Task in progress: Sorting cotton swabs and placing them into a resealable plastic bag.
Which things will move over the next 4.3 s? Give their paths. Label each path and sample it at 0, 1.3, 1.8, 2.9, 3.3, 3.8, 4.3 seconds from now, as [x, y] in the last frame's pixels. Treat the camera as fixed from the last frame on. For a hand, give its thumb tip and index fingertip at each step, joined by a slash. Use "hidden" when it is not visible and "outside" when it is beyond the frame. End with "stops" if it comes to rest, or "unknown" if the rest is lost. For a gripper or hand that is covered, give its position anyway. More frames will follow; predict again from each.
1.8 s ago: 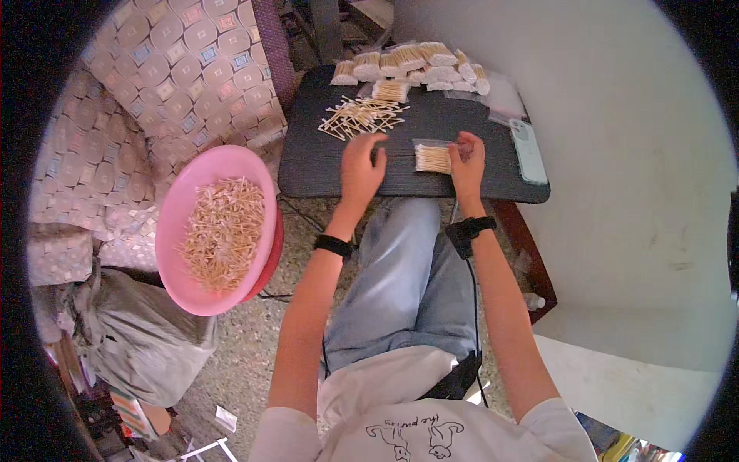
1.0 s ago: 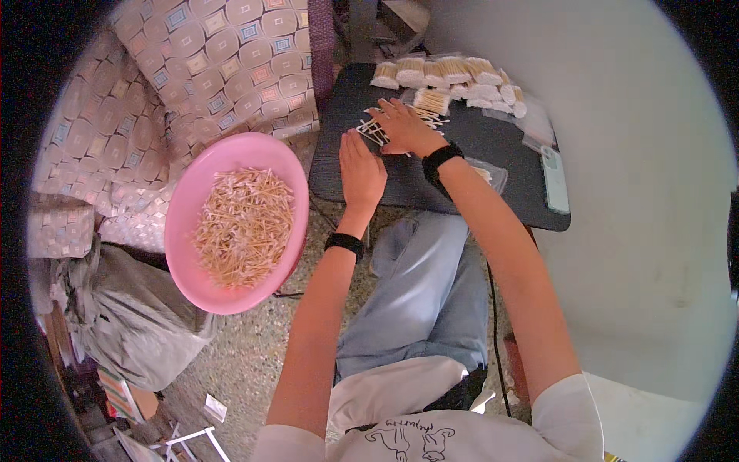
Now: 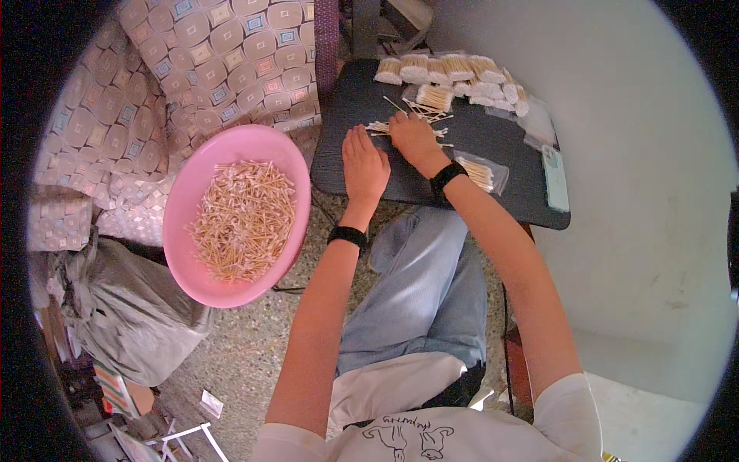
clear resealable bag of cotton swabs: [478, 173] [478, 173] [478, 173] [478, 173] [478, 173] [478, 173] [494, 168]
bunch of cotton swabs: [398, 129] [459, 106] [442, 141] [430, 141] [425, 138] [418, 141] [413, 139]
left hand: [378, 148]/[360, 126] [384, 143]/[361, 125] [413, 169]/[414, 158] [413, 152]/[397, 128] [440, 139]/[434, 130] [422, 133]/[427, 130] [419, 131]/[418, 132]
right hand: [396, 131]/[397, 126] [451, 100]/[446, 107] [442, 122]/[434, 129] [423, 143]/[425, 139] [420, 149]/[425, 125] [426, 159]/[434, 118] [470, 178]/[473, 152]

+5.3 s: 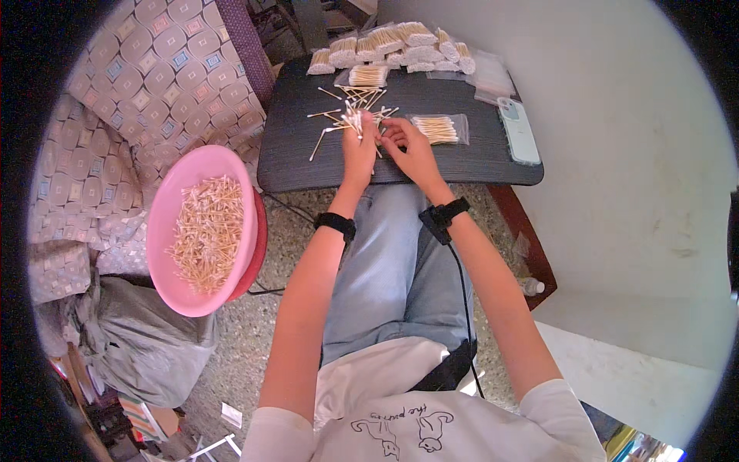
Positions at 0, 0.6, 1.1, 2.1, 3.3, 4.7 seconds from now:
bunch of cotton swabs: [358, 124] [328, 104] [366, 125] hidden hidden [384, 152]
left hand: [367, 113]/[370, 116] [345, 84]/[350, 100] [387, 118]/[383, 131] [388, 143]/[383, 141] [390, 143]/[387, 122] [378, 119]/[403, 139]
right hand: [383, 139]/[384, 124] [384, 142]/[383, 125] [383, 137]/[378, 119] [360, 137]/[362, 121] [329, 136]/[338, 122] [382, 167]/[385, 149]

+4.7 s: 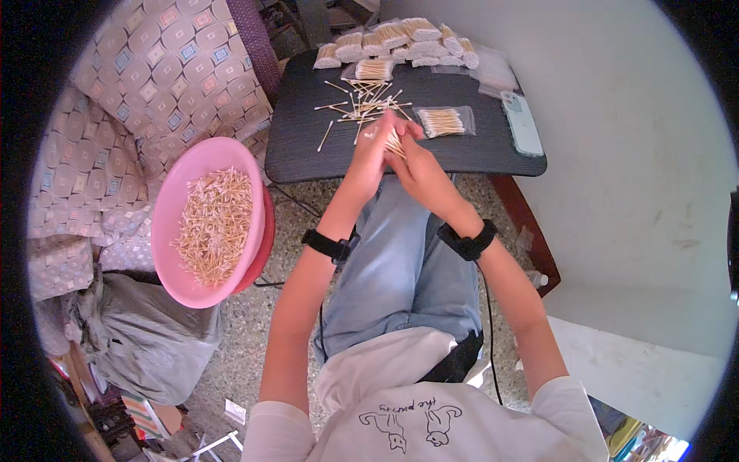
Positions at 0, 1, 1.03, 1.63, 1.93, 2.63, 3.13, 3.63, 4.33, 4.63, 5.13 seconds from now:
clear resealable bag of cotton swabs: [443, 121] [443, 121] [443, 121] [443, 121] [443, 121] [443, 121] [443, 121] [440, 119] [440, 142] [424, 136] [432, 139]
bunch of cotton swabs: [391, 142] [412, 182] [412, 183] [420, 203] [425, 193] [462, 193] [467, 183] [487, 160] [469, 153] [465, 149] [448, 142]
left hand: [386, 109]/[410, 130] [426, 141]/[423, 168] [423, 139]/[418, 166] [428, 167]/[412, 182] [430, 145]/[415, 169] [474, 148]/[460, 172] [474, 158]/[471, 170] [462, 135]/[452, 113] [455, 155]/[451, 138] [448, 147]/[443, 139] [433, 136]/[430, 131]
right hand: [389, 157]/[392, 140] [395, 192]/[389, 178] [394, 192]/[389, 182] [425, 188]/[417, 207] [427, 181]/[425, 189] [468, 180]/[454, 198] [474, 177]/[456, 194] [492, 164]/[482, 181] [473, 162]/[477, 165] [470, 160]/[475, 160] [453, 152]/[462, 151]

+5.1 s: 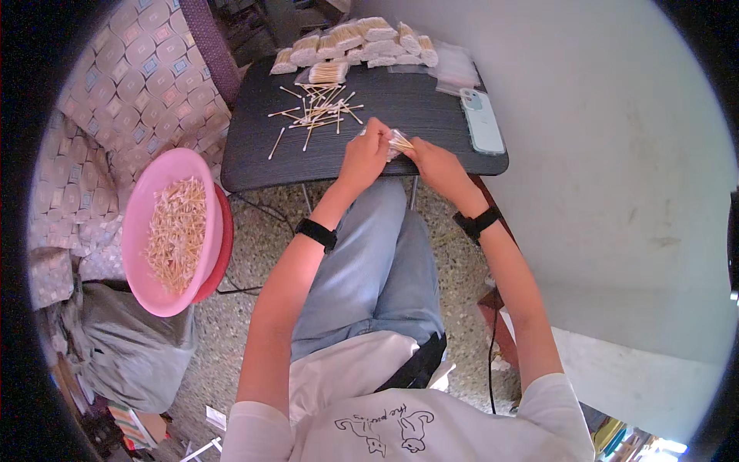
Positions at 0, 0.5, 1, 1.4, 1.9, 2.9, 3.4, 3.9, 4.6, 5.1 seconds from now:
clear resealable bag of cotton swabs: [385, 141] [384, 139] [372, 136] stops
left hand: [386, 137]/[383, 132] [387, 131]/[380, 131] [397, 131]/[391, 125] [398, 140]/[399, 126] [396, 145]/[403, 126] [391, 148]/[392, 122] [393, 146]/[391, 121] unknown
right hand: [407, 153]/[417, 152] [404, 153]/[408, 129] [405, 149]/[411, 127] [402, 140]/[407, 122] [406, 146]/[414, 131] [403, 138]/[408, 136] [406, 145]/[415, 143] [409, 145]/[418, 148] [406, 137]/[404, 117] [409, 139]/[411, 140]

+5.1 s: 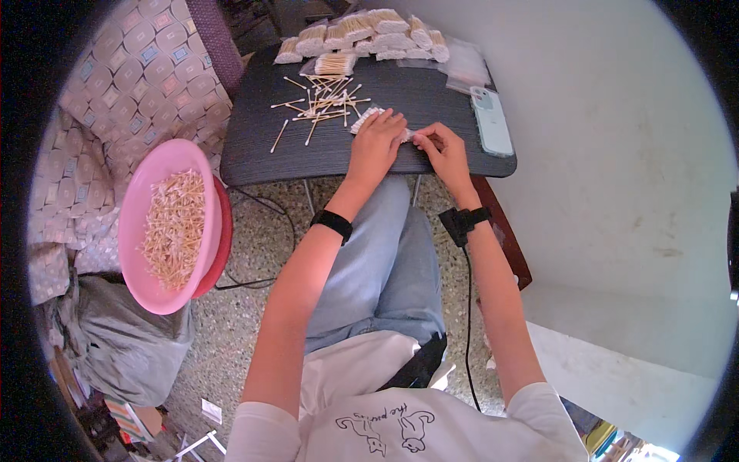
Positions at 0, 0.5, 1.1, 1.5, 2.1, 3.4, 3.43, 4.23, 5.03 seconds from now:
clear resealable bag of cotton swabs: [379, 126] [379, 123] [380, 126] [379, 126] [394, 126] [386, 137] [387, 137] [391, 133] [336, 149]
left hand: [404, 137]/[403, 120] [399, 135]/[403, 118] [399, 140]/[404, 122] [407, 141]/[407, 115] [398, 133]/[392, 116] [385, 123]/[392, 123] [386, 123]/[393, 124] [406, 141]/[393, 123] [361, 160]/[354, 140]
right hand: [417, 136]/[419, 137] [416, 137]/[418, 139] [415, 139]/[419, 140] [418, 133]/[420, 132] [401, 129]/[402, 114] [402, 120]/[385, 115] [402, 120]/[385, 115] [408, 118]/[395, 120] [316, 128]/[293, 114]

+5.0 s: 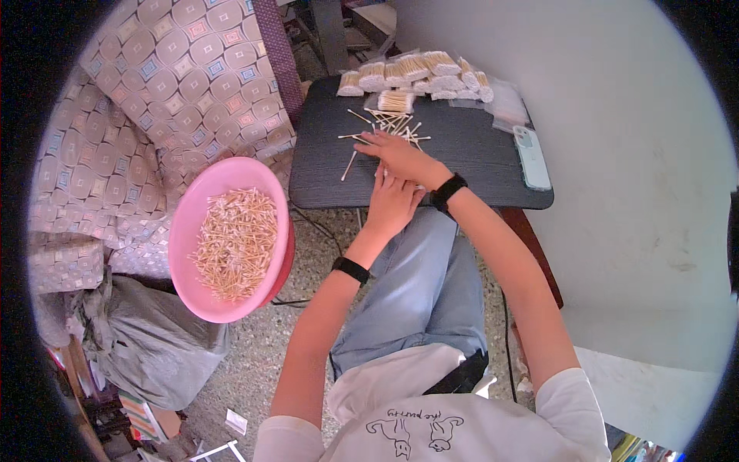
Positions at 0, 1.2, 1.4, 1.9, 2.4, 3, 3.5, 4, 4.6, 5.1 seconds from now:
clear resealable bag of cotton swabs: [398, 181] [389, 184] [389, 176] [380, 162] stops
small bunch of cotton swabs: [393, 135] [416, 136] [434, 132] [447, 142] [462, 153] [463, 159] [460, 156] [457, 151] [445, 138] [457, 147]
left hand: [421, 192]/[415, 173] [390, 198]/[390, 173] [392, 190]/[392, 165] [441, 186]/[452, 160] [453, 166]/[450, 140] [452, 165]/[452, 149] [450, 158]/[452, 151] [445, 152]/[444, 144] [441, 145]/[437, 137] [455, 160]/[451, 151]
right hand: [379, 160]/[358, 145] [397, 158]/[399, 135] [428, 148]/[416, 134] [445, 152]/[452, 128] [470, 166]/[471, 144] [465, 162]/[462, 149] [460, 159]/[461, 153] [464, 154]/[468, 137] [462, 154]/[468, 137] [459, 150]/[459, 128]

